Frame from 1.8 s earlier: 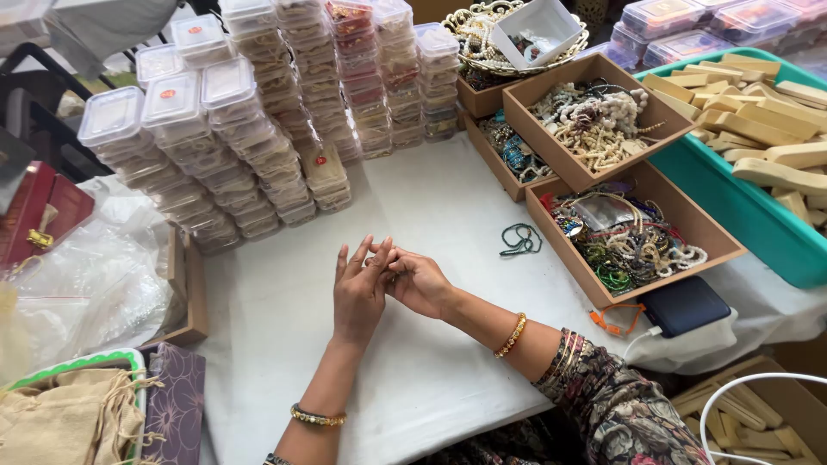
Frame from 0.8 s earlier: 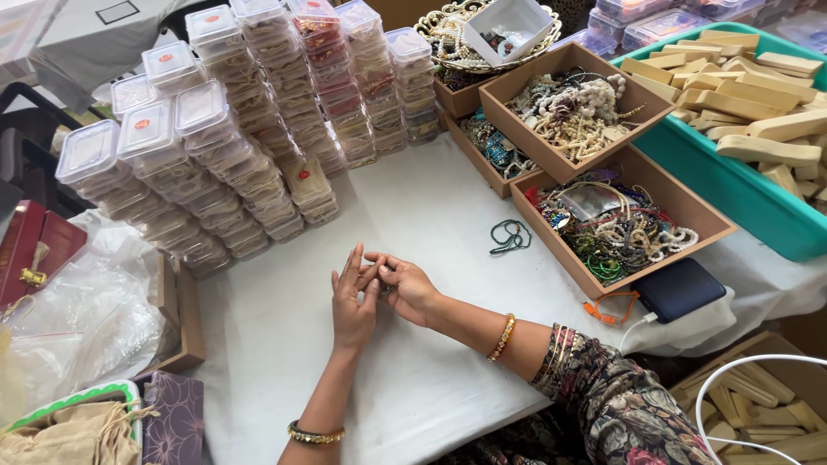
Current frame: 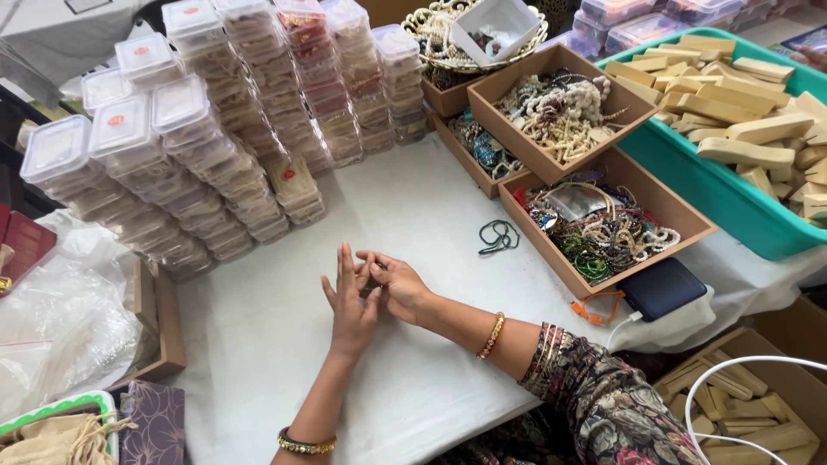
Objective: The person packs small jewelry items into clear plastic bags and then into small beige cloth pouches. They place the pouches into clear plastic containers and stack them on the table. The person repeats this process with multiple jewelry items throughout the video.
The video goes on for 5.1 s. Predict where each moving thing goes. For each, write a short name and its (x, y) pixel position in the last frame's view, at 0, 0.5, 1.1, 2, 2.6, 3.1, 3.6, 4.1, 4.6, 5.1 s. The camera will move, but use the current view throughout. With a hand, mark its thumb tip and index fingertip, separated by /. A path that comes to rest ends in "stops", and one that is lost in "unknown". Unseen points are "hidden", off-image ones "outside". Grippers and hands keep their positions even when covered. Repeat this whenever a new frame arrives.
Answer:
dark grey beaded necklace: (373, 284) (385, 267) (367, 288) (388, 285) (385, 269) (383, 259) stops
left hand: (378, 291)/(346, 248) (358, 275)/(381, 265) (354, 276)/(369, 260) (388, 285)/(375, 253) (380, 281)/(360, 248) (488, 391)/(509, 344) outside outside/(45, 425) (90, 360)/(49, 320) outside
right hand: (371, 262)/(356, 254) (381, 260)/(363, 252) (356, 307)/(349, 247) (385, 264)/(359, 263) (369, 265)/(352, 262) (375, 256)/(363, 248) (379, 263)/(363, 254) (372, 267)/(354, 262) stops

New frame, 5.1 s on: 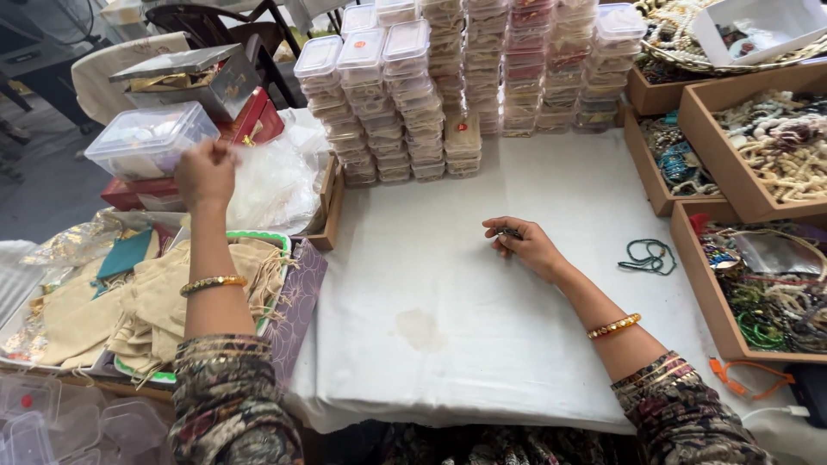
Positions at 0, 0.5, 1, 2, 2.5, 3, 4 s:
dark grey beaded necklace: (508, 232) (569, 199) (524, 232) (571, 205) (571, 203) (571, 205) hidden
small clear plastic bag: (248, 161) (514, 213) (510, 216) (502, 210) stops
left hand: (235, 155)/(233, 150) (476, 244)/(505, 242) (500, 202)/(490, 199) (537, 239)/(531, 223) (524, 232)/(523, 231) (521, 227)/(513, 224) (513, 219)/(518, 213)
right hand: (500, 237)/(483, 226) (560, 198)/(552, 185) (529, 235)/(510, 229) (561, 202)/(561, 191) (562, 200)/(559, 189) (561, 201)/(559, 189) (533, 231)/(518, 214)

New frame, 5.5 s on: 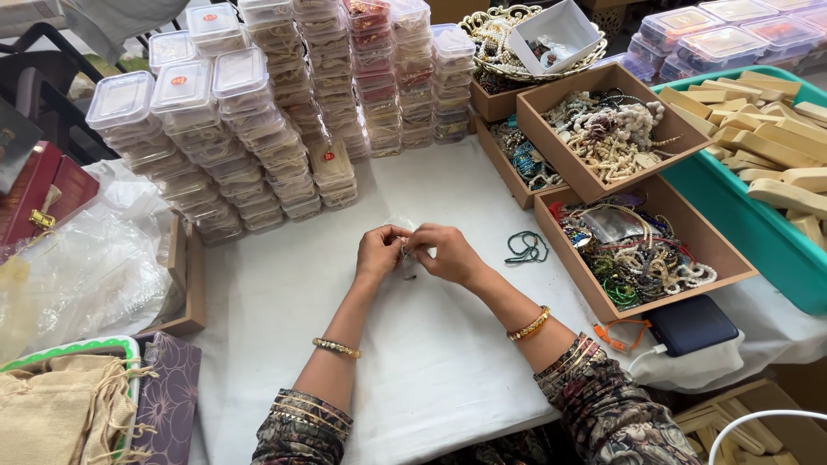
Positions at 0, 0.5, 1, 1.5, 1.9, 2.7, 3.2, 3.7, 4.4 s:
dark grey beaded necklace: (408, 258) (418, 253) (419, 245) (417, 248) (412, 251) stops
small clear plastic bag: (403, 238) (411, 230) (415, 224) (416, 223) (410, 222) (402, 231) stops
left hand: (404, 238)/(411, 237) (418, 241)/(421, 228) (400, 256)/(417, 232) (419, 262)/(413, 230) (399, 249)/(404, 238) (395, 245)/(392, 239) (415, 261)/(406, 236) (400, 227)/(397, 230) (398, 227)/(398, 220)
right hand: (416, 252)/(409, 249) (421, 247)/(424, 233) (437, 239)/(426, 226) (433, 242)/(422, 233) (423, 260)/(414, 238) (419, 260)/(416, 240) (423, 238)/(423, 232) (421, 228)/(425, 227) (424, 224)/(424, 229)

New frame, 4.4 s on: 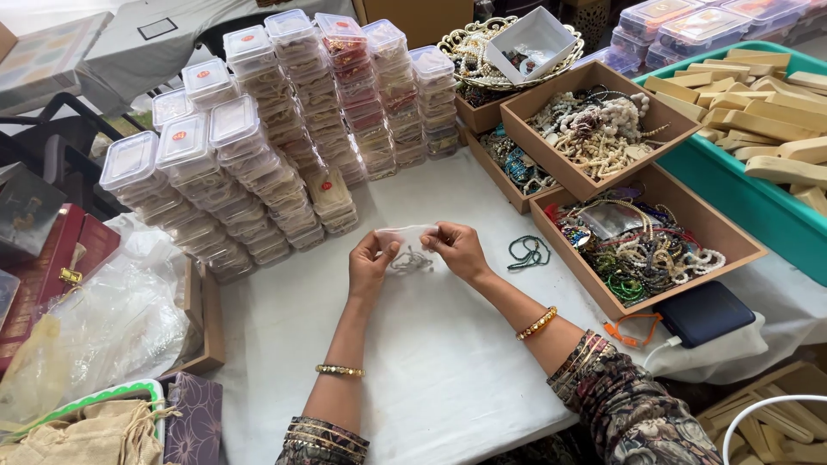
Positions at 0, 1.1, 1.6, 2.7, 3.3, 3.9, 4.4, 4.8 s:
dark grey beaded necklace: (411, 261) (417, 268) (416, 268) (411, 251) (415, 254) (416, 250) stops
small clear plastic bag: (408, 248) (417, 265) (415, 265) (411, 248) (417, 250) (417, 246) stops
left hand: (398, 243)/(398, 236) (413, 270)/(402, 265) (404, 264)/(394, 239) (400, 250)/(384, 222) (401, 246)/(405, 244) (415, 260)/(410, 238) stops
right hand: (424, 238)/(424, 242) (430, 264)/(431, 258) (427, 257)/(429, 238) (422, 253)/(424, 220) (434, 230)/(428, 235) (430, 237)/(435, 215) (433, 234)/(438, 235) (435, 228)/(439, 232)

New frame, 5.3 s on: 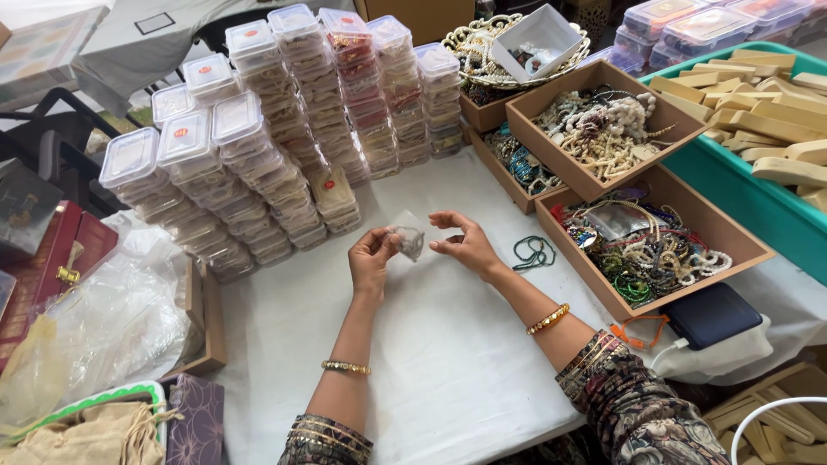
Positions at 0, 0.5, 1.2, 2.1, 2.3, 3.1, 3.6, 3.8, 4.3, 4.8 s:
dark grey beaded necklace: (407, 240) (417, 251) (414, 260) (417, 256) (420, 258) (415, 261) (415, 253) (418, 254) (414, 254) (410, 256)
small clear plastic bag: (407, 236) (418, 247) (414, 255) (417, 252) (420, 254) (414, 257) (411, 249) (415, 251) (411, 250) (408, 253)
left hand: (395, 234)/(395, 231) (402, 236)/(410, 236) (410, 238)/(411, 235) (404, 234)/(406, 237) (408, 237)/(410, 239) (406, 239)/(406, 242) (403, 239)/(397, 248) (404, 243)/(398, 252) (399, 242)/(404, 245) (401, 236)/(404, 239)
right hand: (429, 244)/(430, 218) (421, 248)/(419, 231) (420, 251)/(425, 249) (416, 263)/(414, 253) (417, 264)/(414, 252) (413, 273)/(410, 261) (410, 271)/(410, 254) (412, 269)/(411, 257) (410, 265)/(408, 257) (491, 178)/(490, 167)

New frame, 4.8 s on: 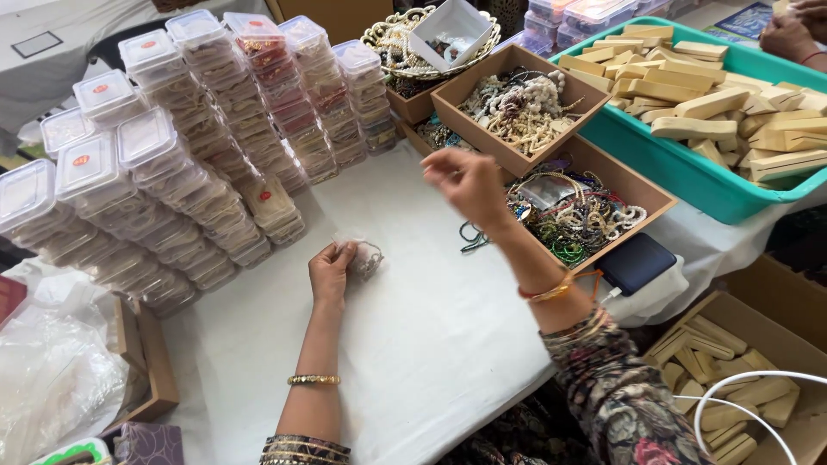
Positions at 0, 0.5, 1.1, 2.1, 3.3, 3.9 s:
dark grey beaded necklace: (364, 261) (364, 262) (363, 263) (367, 260) hidden (384, 266)
small clear plastic bag: (362, 258) (361, 257) (360, 258) (366, 255) (376, 260) (384, 262)
cream bead necklace with gold pendant: hidden (532, 139) (539, 98) (434, 198) stops
left hand: (352, 242)/(356, 245) (348, 240)/(360, 248) (349, 241)/(360, 248) (353, 238)/(363, 243) (368, 254)/(362, 264) (381, 272)/(376, 257)
right hand: (427, 172)/(425, 163) (531, 150)/(537, 134) (550, 51)/(549, 53) (373, 238)/(371, 206) (385, 259)/(388, 256) (391, 269)/(384, 247)

